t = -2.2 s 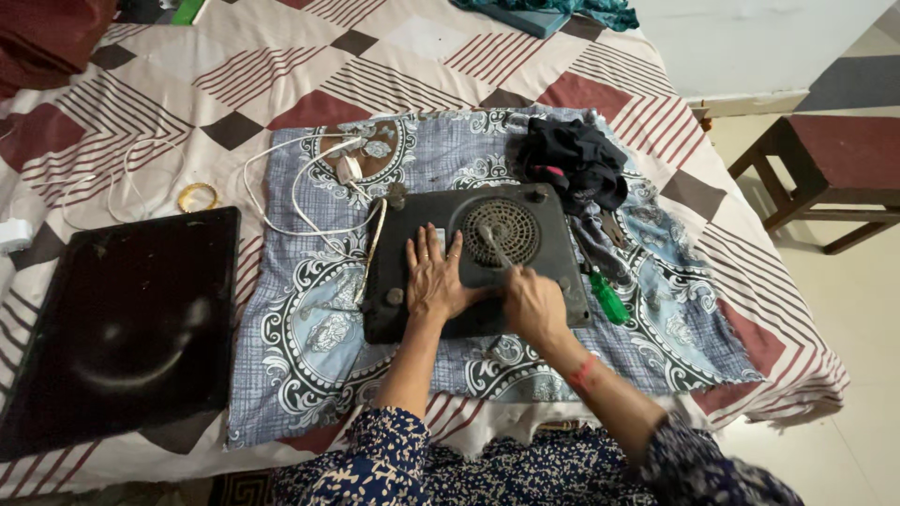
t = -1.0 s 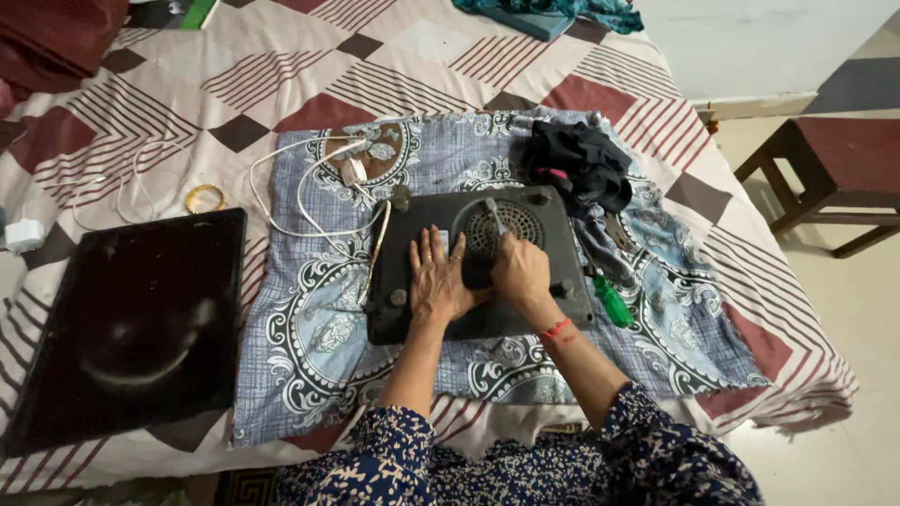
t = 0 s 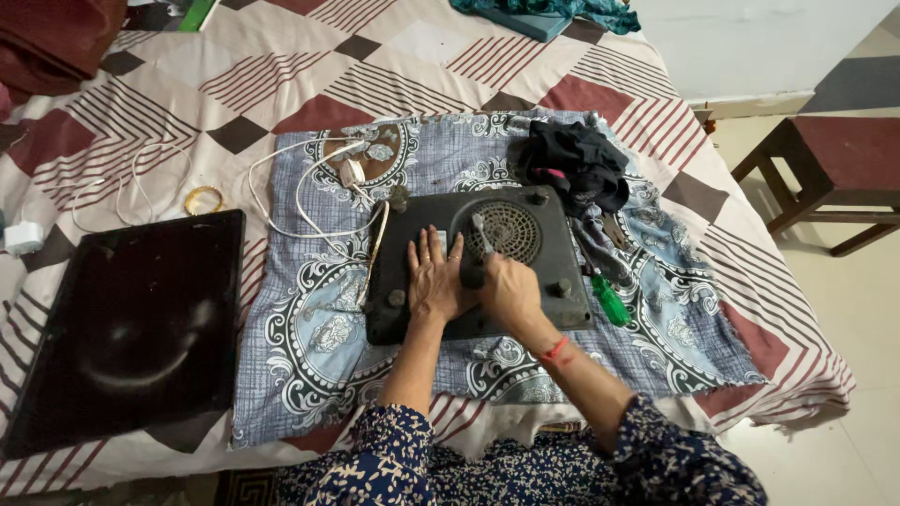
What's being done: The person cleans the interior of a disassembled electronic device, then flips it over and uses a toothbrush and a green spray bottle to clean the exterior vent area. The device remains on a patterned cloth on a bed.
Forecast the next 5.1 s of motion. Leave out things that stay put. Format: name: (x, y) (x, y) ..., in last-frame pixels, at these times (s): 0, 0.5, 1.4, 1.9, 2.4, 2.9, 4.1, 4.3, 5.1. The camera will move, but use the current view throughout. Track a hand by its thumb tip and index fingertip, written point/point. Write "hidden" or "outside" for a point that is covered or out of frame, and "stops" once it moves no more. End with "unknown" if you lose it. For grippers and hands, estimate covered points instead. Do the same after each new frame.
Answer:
grey toothbrush: (488, 247) (509, 226) (511, 235) (525, 240) (527, 263) (523, 262) (507, 255) (501, 244) (504, 244)
right hand: (498, 270)/(502, 266) (506, 256)/(510, 255) (521, 262)/(529, 254) (545, 262)/(546, 261) (545, 283)/(546, 282) (539, 281)/(541, 278) (518, 280)/(522, 276) (508, 271)/(514, 260) (517, 263)/(516, 262)

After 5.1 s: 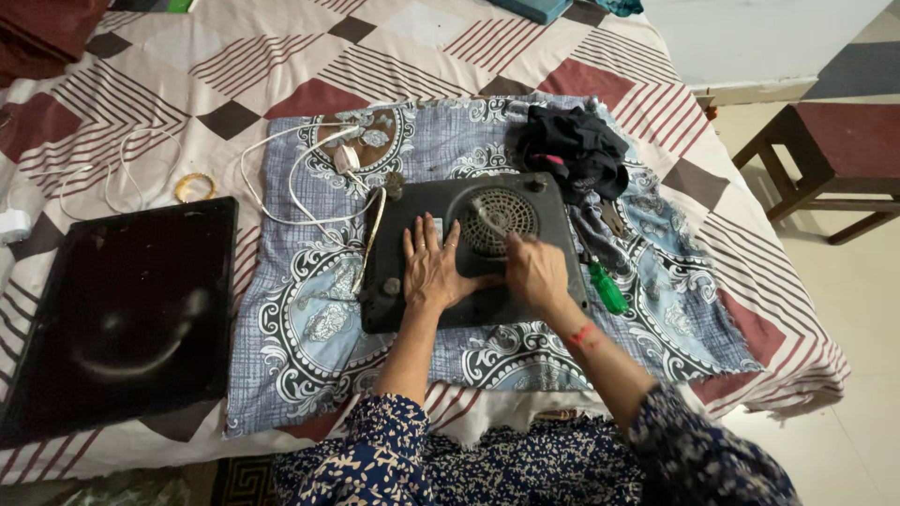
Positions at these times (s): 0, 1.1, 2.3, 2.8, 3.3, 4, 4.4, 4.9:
grey toothbrush: (501, 232) (529, 221) (536, 212) (547, 231) (545, 233) (524, 227) (527, 261) (520, 267)
right hand: (513, 251)/(512, 250) (536, 229)/(539, 233) (547, 221)/(550, 225) (554, 239)/(557, 246) (551, 247)/(554, 251) (532, 233)/(535, 239) (535, 280)/(541, 283) (534, 286)/(536, 285)

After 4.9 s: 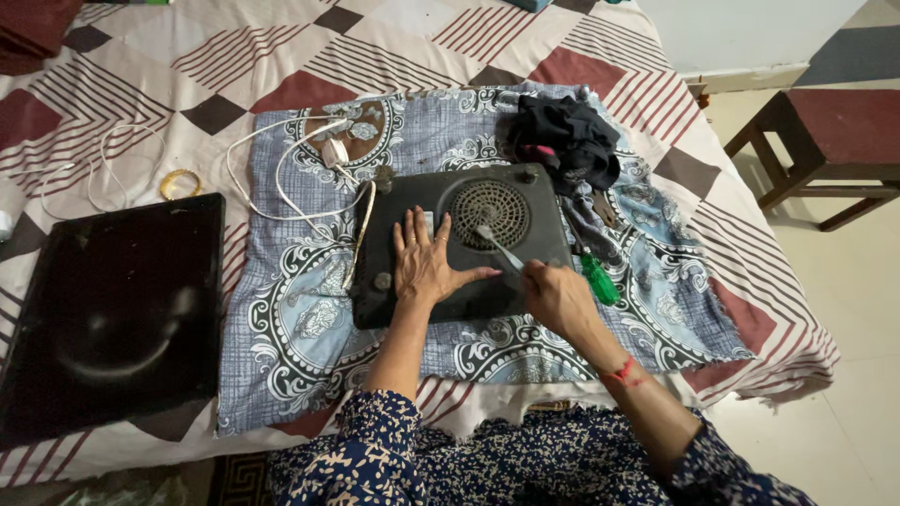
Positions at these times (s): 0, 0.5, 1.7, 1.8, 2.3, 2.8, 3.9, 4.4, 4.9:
grey toothbrush: (512, 259) (460, 241) (474, 262) stops
green-handled screwdriver: (591, 266) (591, 266) (532, 231) (532, 231) (493, 191) (493, 199) (500, 185) (508, 195) (524, 223)
left hand: (494, 275)/(444, 211) (468, 270)/(440, 198) (481, 252)/(462, 216) (482, 252)/(463, 216) (481, 250)/(462, 218) (480, 252)/(461, 215) (481, 252)/(462, 217) (481, 251)/(451, 211) (480, 252)/(440, 209)
right hand: (526, 277)/(528, 276) (470, 266)/(467, 245) (544, 231)/(539, 216) (548, 230)/(542, 218) (488, 195)/(483, 165) (481, 215)/(480, 211) (488, 207)/(493, 209) (493, 208)/(497, 209) (500, 226)/(498, 223)

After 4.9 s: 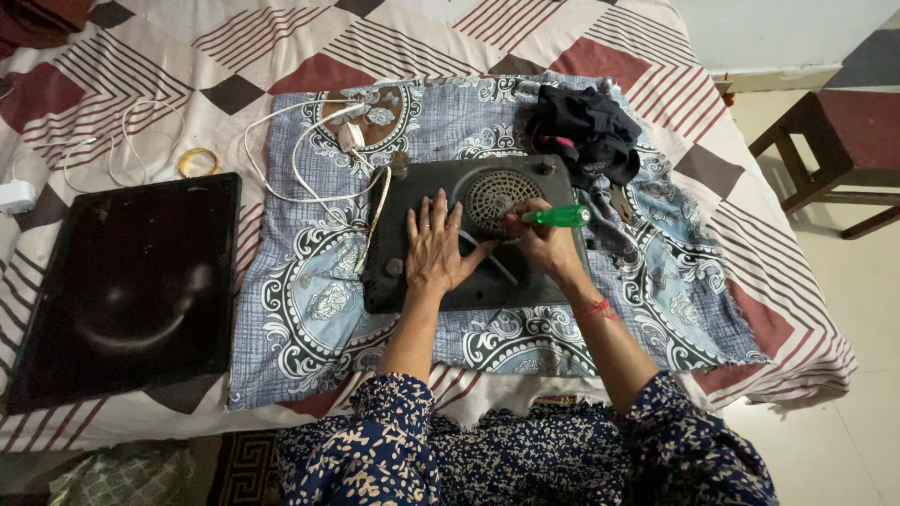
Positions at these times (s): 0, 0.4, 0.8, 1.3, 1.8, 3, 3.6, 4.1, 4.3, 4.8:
green-handled screwdriver: (540, 216) (540, 217) (523, 204) (532, 177) (577, 160) (527, 140) (489, 136) (545, 163) (534, 173) (558, 160)
right hand: (515, 219)/(512, 216) (515, 219)/(514, 214) (510, 221)/(503, 215) (511, 197)/(507, 191) (548, 175)/(545, 171) (501, 163)/(512, 171) (485, 160)/(493, 166) (519, 181)/(518, 185) (510, 191)/(508, 190) (524, 176)/(516, 180)

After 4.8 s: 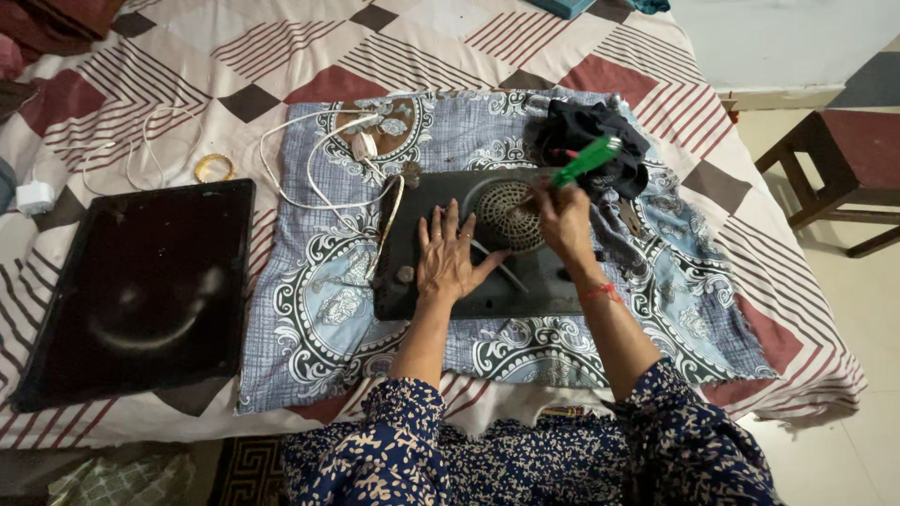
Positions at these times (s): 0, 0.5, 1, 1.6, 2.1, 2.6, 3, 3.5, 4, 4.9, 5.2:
green-handled screwdriver: (568, 173) (543, 172) (509, 168) (546, 159) (553, 151) (532, 165) (540, 158) (526, 158) (553, 165) (561, 170) (546, 168)
right hand: (534, 188)/(527, 191) (518, 186)/(515, 191) (498, 183)/(505, 185) (523, 179)/(518, 182) (525, 168)/(522, 177) (516, 180)/(523, 186) (514, 177)/(517, 182) (503, 179)/(511, 185) (523, 184)/(524, 187) (532, 181)/(531, 186) (520, 186)/(526, 189)

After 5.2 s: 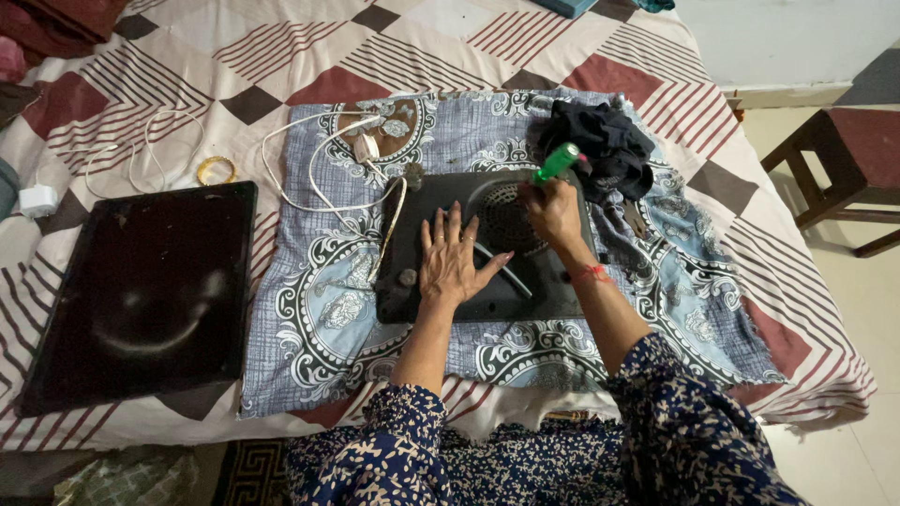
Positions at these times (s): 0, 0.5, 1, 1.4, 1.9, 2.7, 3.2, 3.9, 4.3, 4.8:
green-handled screwdriver: (548, 170) (553, 180) (610, 175) (587, 255) (578, 244) (589, 242) (588, 242) (579, 186) (579, 190) (572, 193)
right hand: (523, 188)/(529, 191) (527, 191)/(535, 192) (573, 176)/(569, 177) (551, 245)/(554, 241) (547, 232)/(551, 229) (555, 224)/(562, 232) (555, 225)/(557, 229) (550, 202)/(553, 198) (547, 205)/(550, 201) (544, 212)/(548, 204)

